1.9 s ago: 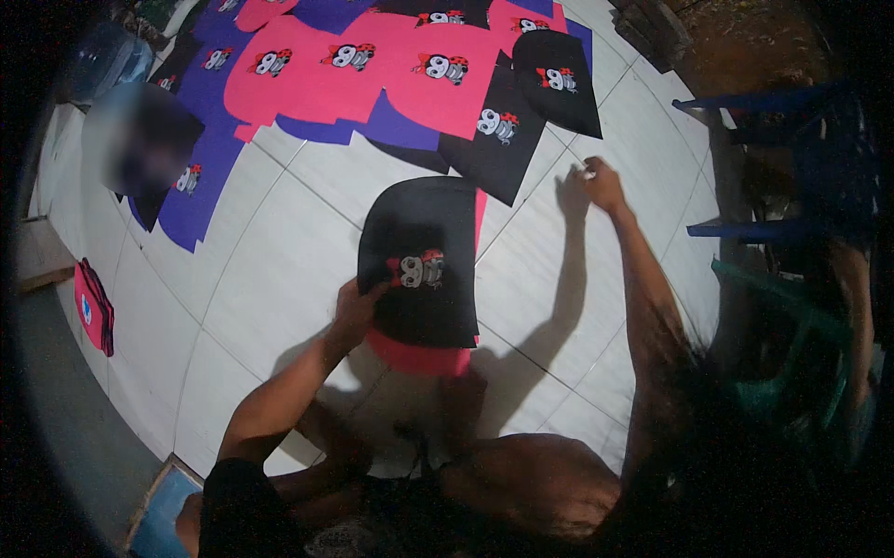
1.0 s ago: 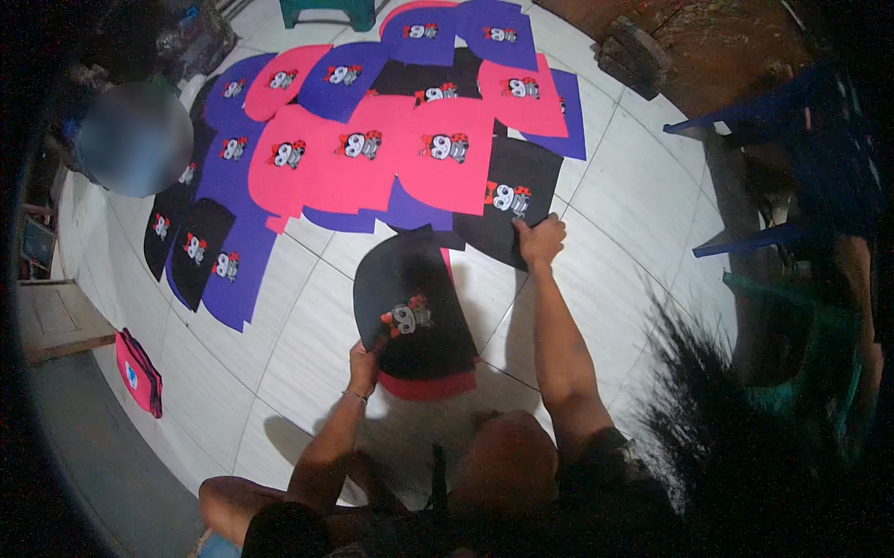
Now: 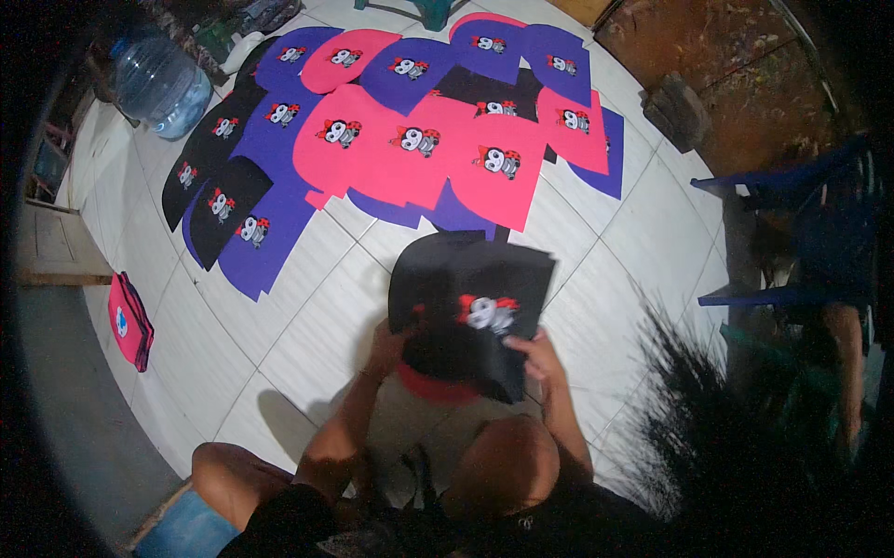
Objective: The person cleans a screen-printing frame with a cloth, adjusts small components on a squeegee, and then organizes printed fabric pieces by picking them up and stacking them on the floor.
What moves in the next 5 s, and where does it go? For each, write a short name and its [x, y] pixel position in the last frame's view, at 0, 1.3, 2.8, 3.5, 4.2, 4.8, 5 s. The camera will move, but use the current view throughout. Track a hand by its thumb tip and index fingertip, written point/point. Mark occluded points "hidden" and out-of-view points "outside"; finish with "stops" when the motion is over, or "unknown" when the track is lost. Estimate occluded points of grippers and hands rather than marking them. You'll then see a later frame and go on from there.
stack of printed fabric pieces: [426, 314] [463, 317] [477, 311] [528, 281] [544, 290] stops
black printed fabric piece: [482, 315] [463, 327] hidden hidden hidden hidden hidden
pink printed fabric piece: [496, 162] [523, 162] [481, 309] [536, 282] stops
pink printed fabric piece: [415, 141] [415, 141] [415, 141] [415, 141] [412, 121] [421, 174] [459, 199]
left hand: [413, 323]/[414, 318] [415, 321]/[414, 316] [446, 307]/[446, 298] [389, 198]/[378, 190] [372, 192]/[352, 162] [436, 268]/[432, 235] [415, 217]/[403, 179]
right hand: [505, 339]/[508, 319] [495, 191]/[513, 195] [511, 319]/[524, 309] [548, 215]/[550, 205] [449, 186]/[469, 184] [459, 250]/[467, 245] [493, 262]/[505, 250]

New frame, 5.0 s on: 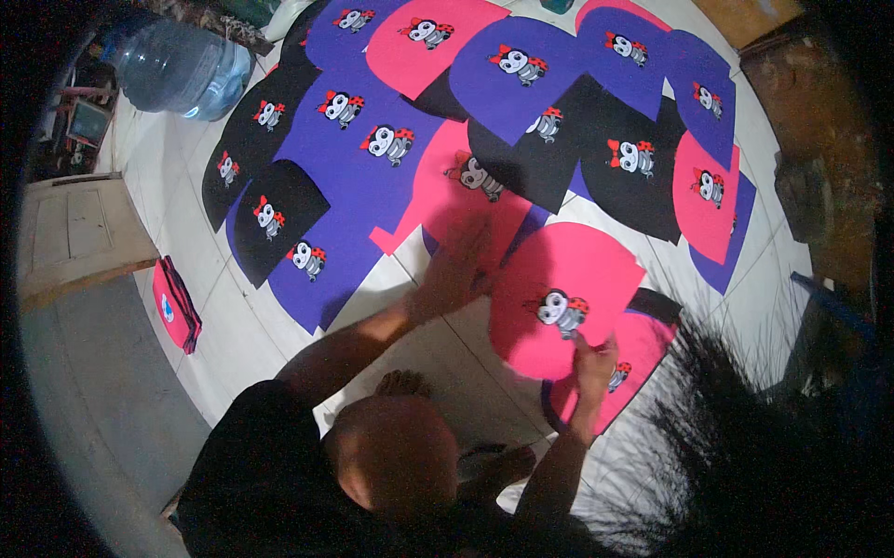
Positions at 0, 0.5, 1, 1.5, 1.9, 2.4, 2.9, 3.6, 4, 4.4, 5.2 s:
pink printed fabric piece: [560, 306] [548, 331] hidden hidden hidden hidden hidden hidden hidden hidden hidden
pink printed fabric piece: [474, 177] [467, 190] [507, 293] [518, 295] hidden hidden hidden hidden hidden hidden hidden
purple printed fabric piece: [387, 144] [387, 144] [387, 144] [395, 162] [468, 306] [476, 314] [434, 322] hidden hidden hidden hidden
purple printed fabric piece: [309, 261] [309, 261] [309, 261] [309, 261] [309, 261] [319, 262] [379, 273] [436, 297] [440, 298] [439, 297] hidden
black printed fabric piece: [268, 216] [268, 216] [268, 216] [268, 216] [268, 216] [268, 216] [268, 216] [262, 215] [262, 219] [259, 215] [418, 292]
left hand: [500, 275]/[492, 224] [480, 261]/[487, 236] [439, 237]/[425, 203] [435, 210]/[435, 198] [505, 368]/[509, 345] [371, 275]/[355, 250] [424, 292]/[419, 290] [288, 239]/[276, 223] [292, 248]/[279, 229] [286, 234]/[281, 229] [387, 227]/[376, 208]
right hand: [574, 332]/[590, 320] [557, 343]/[571, 335] [524, 321]/[546, 304] [542, 321]/[556, 308] [495, 320]/[513, 306] [512, 320]/[530, 303] [474, 318]/[490, 297] [475, 312]/[488, 292] [480, 311]/[492, 292] [478, 310]/[490, 290] [452, 299]/[468, 284]

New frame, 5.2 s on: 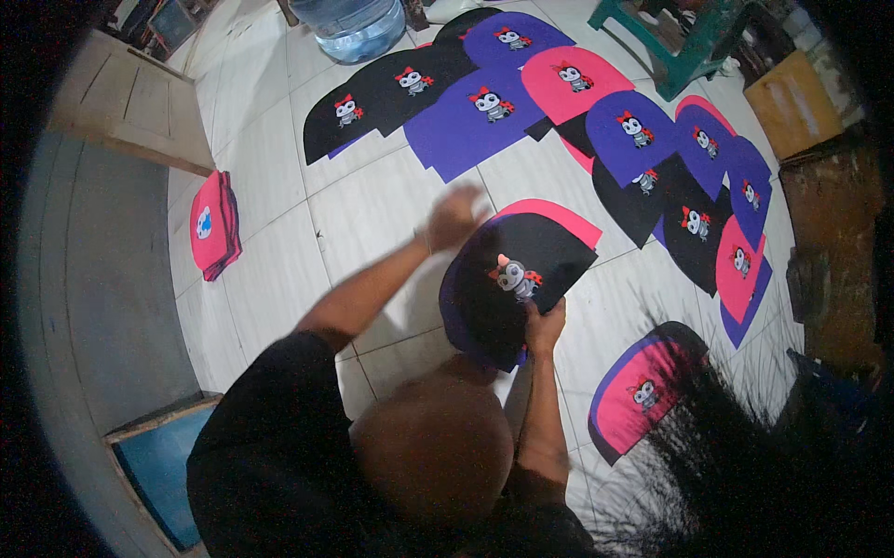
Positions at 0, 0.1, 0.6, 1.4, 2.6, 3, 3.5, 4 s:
purple printed fabric piece: [489, 106] [489, 106] [486, 116] [512, 276] hidden hidden hidden hidden
black printed fabric piece: [413, 81] [413, 81] [413, 81] [413, 81] [496, 271] [499, 278] [498, 279] [495, 269]
black printed fabric piece: [348, 112] [348, 112] [348, 112] [348, 112] [348, 112] [354, 108] [373, 95] [422, 185]
pink printed fabric piece: hidden hidden hidden hidden [437, 91] [437, 91] [434, 90] [479, 142]
left hand: [492, 220]/[485, 201] [484, 179]/[472, 152] [474, 159]/[468, 151] [400, 137]/[380, 113] [469, 304]/[472, 288] [382, 136]/[369, 117] [401, 116]/[393, 109] [448, 219]/[444, 213]

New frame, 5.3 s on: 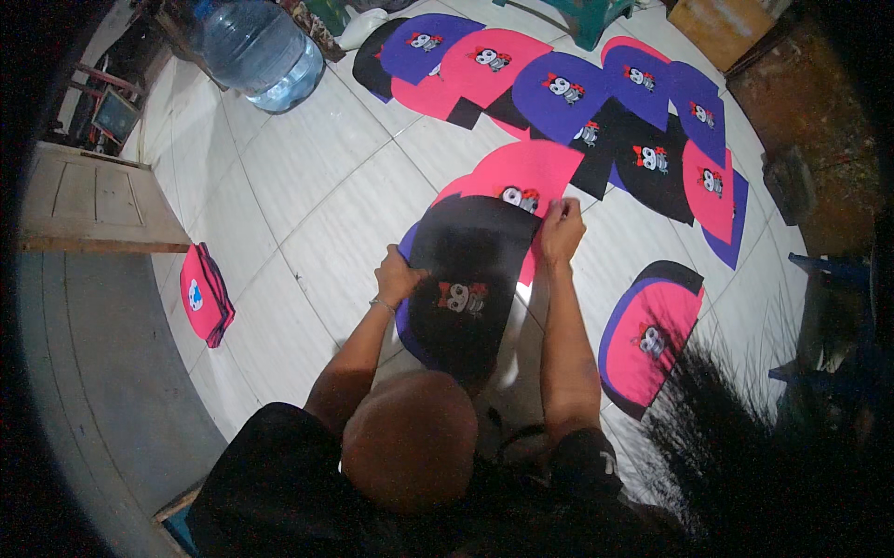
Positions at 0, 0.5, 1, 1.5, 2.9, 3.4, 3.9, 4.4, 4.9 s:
stack of printed fabric pieces: [650, 339] [650, 339] [650, 339] [650, 339] [650, 339] [650, 339] [650, 339] [634, 343] [620, 335]
pink printed fabric piece: [521, 193] [567, 181] [467, 290] [454, 291] [457, 267] [465, 277] [591, 309] [638, 354] [629, 351]
left hand: [428, 271]/[400, 254] [431, 264]/[411, 251] [405, 239]/[421, 249] [428, 279]/[426, 255] [407, 230]/[411, 223] [424, 276]/[428, 273] [537, 315]/[536, 308] [588, 344]/[579, 333] [598, 323]/[582, 306]
right hand: [552, 201]/[555, 204] [623, 186]/[627, 177] [510, 283]/[514, 280] [506, 265]/[521, 241] [476, 206]/[469, 192] [498, 291]/[505, 303] [610, 335]/[617, 314] [647, 373]/[656, 379] [638, 358]/[650, 364]

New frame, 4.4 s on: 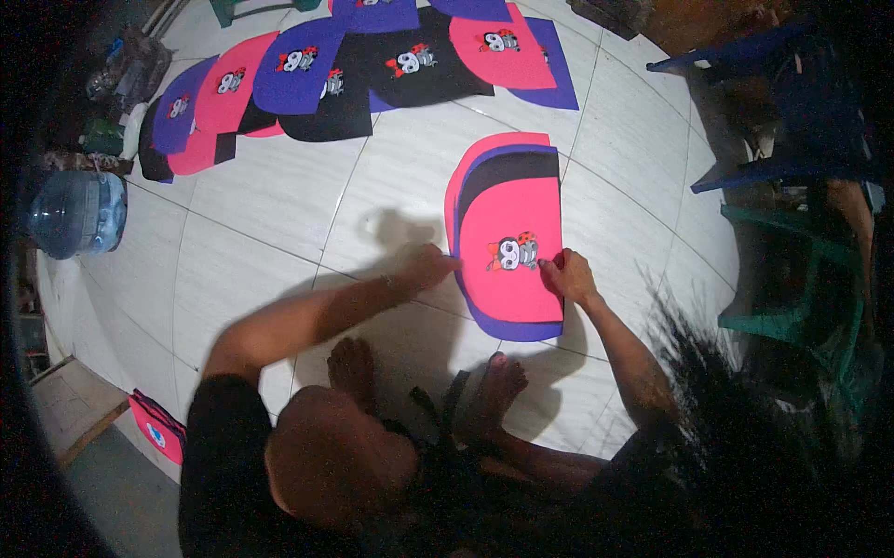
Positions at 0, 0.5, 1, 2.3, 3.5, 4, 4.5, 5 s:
stack of printed fabric pieces: [510, 244] [492, 245] [497, 242] [481, 238] [492, 222] [513, 207] [456, 166] [451, 173]
pink printed fabric piece: [513, 254] [488, 256] [495, 252] [483, 236] [488, 219] [509, 200] [455, 166] [450, 173]
left hand: [456, 273]/[445, 267] [461, 246]/[436, 239] [472, 238]/[449, 240] [487, 235]/[473, 228] [503, 239]/[462, 183] [470, 227]/[404, 164] [414, 177]/[401, 145] [408, 167]/[393, 150]
right hand: [543, 265]/[560, 265] [522, 256]/[543, 254] [522, 245]/[528, 245] [489, 288]/[497, 259] [468, 182]/[500, 111] [549, 187]/[547, 169] [508, 190]/[510, 177] [497, 197]/[516, 172]

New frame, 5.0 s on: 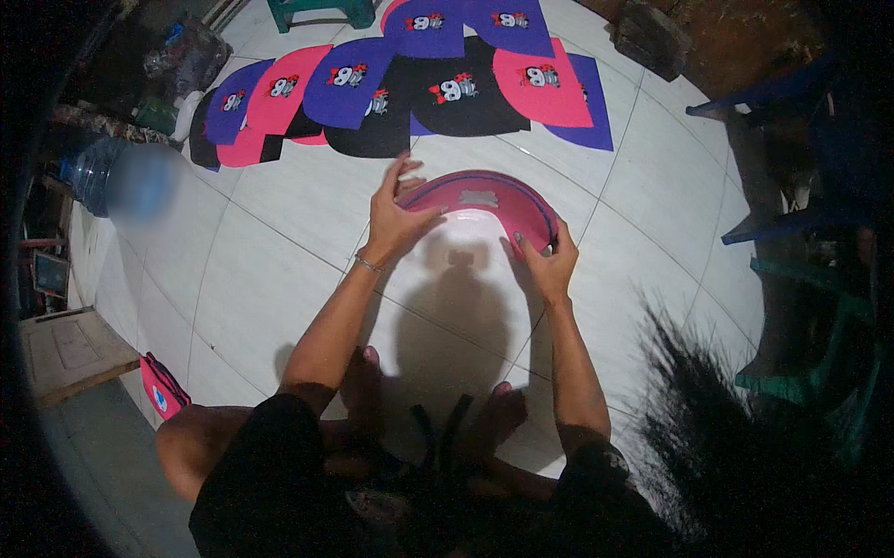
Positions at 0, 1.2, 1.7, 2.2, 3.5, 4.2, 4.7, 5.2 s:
stack of printed fabric pieces: [479, 199] [467, 211] [465, 209] [475, 242] [586, 341] [586, 341] [586, 341] hidden
pink printed fabric piece: [479, 199] [467, 214] [465, 209] [476, 238] [583, 343] [583, 343] hidden hidden
purple printed fabric piece: [510, 21] [510, 21] [510, 21] [510, 21] [510, 21] [503, 17] [499, 15] [494, 11]
left hand: [436, 190]/[424, 172] [450, 199]/[440, 170] [443, 198]/[441, 183] [438, 230]/[444, 219] [423, 107]/[418, 99] [410, 95]/[398, 70] [440, 111]/[422, 80] [405, 46]/[382, 42]
right hand: [520, 227]/[541, 203] [507, 205]/[512, 177] [504, 213]/[511, 195] [505, 198]/[504, 180] [649, 334]/[658, 327] [524, 44]/[548, 49] [520, 26]/[537, 27] [522, 25]/[542, 22]

